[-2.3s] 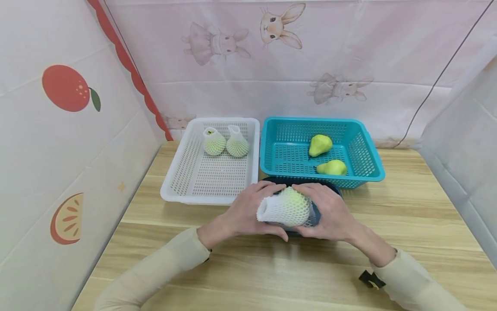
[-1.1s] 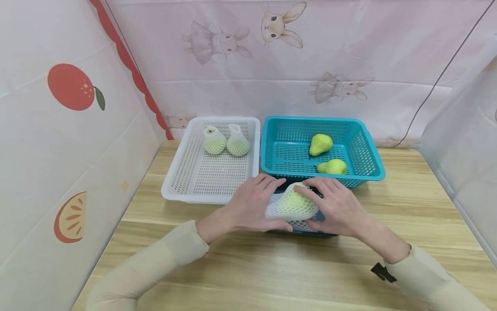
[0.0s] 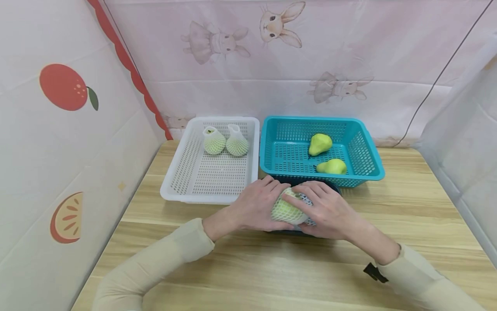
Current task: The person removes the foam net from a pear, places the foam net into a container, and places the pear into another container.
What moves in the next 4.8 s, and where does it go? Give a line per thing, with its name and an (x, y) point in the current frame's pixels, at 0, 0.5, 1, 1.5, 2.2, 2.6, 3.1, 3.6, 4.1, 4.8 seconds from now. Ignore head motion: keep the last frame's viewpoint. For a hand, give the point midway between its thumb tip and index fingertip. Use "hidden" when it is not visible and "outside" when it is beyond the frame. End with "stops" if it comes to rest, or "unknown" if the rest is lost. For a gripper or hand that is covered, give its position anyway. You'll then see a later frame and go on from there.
green pear: (290, 208) (287, 207) (286, 206) (285, 206) (286, 206) (286, 206) (288, 205) (291, 204) (301, 200) (317, 195)
white foam net: (287, 210) (285, 210) (284, 208) (283, 207) (284, 208) (284, 207) (285, 207) (287, 206) (286, 203) (286, 199)
right hand: (285, 211) (284, 212) (293, 209) (301, 200) (297, 204) (293, 205) (294, 205) (296, 206) (301, 200) (317, 195)

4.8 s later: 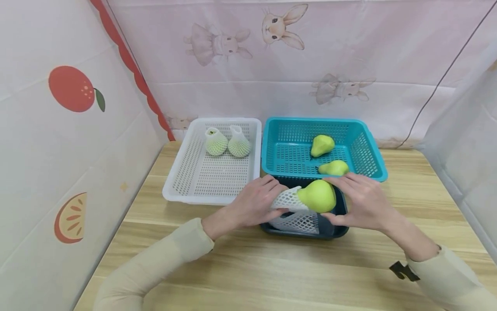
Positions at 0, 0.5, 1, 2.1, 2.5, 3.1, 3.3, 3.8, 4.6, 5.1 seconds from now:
green pear: (319, 196) (336, 191) (348, 189) (356, 189) (353, 182) (348, 166) (346, 162) (344, 151) (342, 147) (341, 151)
white foam net: (287, 200) (292, 199) (298, 201) (292, 200) (287, 196) stops
left hand: (285, 202) (287, 200) (292, 202) (286, 198) (274, 198) (260, 199) (257, 200) unknown
right hand: (319, 196) (339, 193) (352, 191) (360, 191) (357, 184) (352, 167) (347, 162) (346, 154) (341, 148) (340, 152)

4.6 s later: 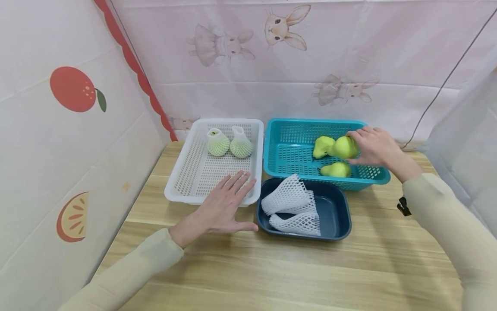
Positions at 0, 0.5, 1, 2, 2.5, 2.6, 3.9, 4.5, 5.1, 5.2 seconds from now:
green pear: (344, 148) (344, 153) (343, 156) (347, 158) stops
right hand: (343, 149) (343, 153) (344, 157) (345, 148) (349, 157) (349, 160) (351, 187) stops

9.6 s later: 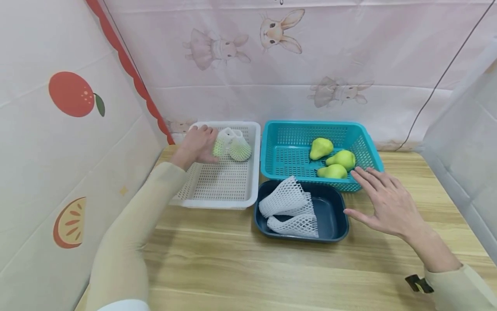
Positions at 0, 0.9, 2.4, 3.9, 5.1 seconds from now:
pear wrapped in white foam net: (222, 145) (225, 155) (249, 194) (268, 248) (275, 269)
left hand: (214, 148) (219, 158) (243, 197) (262, 247) (269, 268)

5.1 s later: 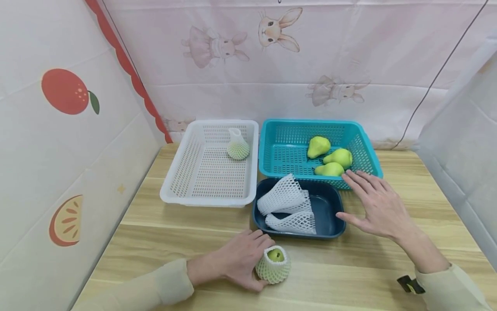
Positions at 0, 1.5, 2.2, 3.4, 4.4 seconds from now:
pear wrapped in white foam net: (273, 266) (277, 267) (281, 242) (292, 221) (296, 218)
left hand: (268, 265) (271, 267) (273, 244) (285, 222) (283, 220)
right hand: (336, 195) (330, 200) (319, 208) (296, 219) (296, 217)

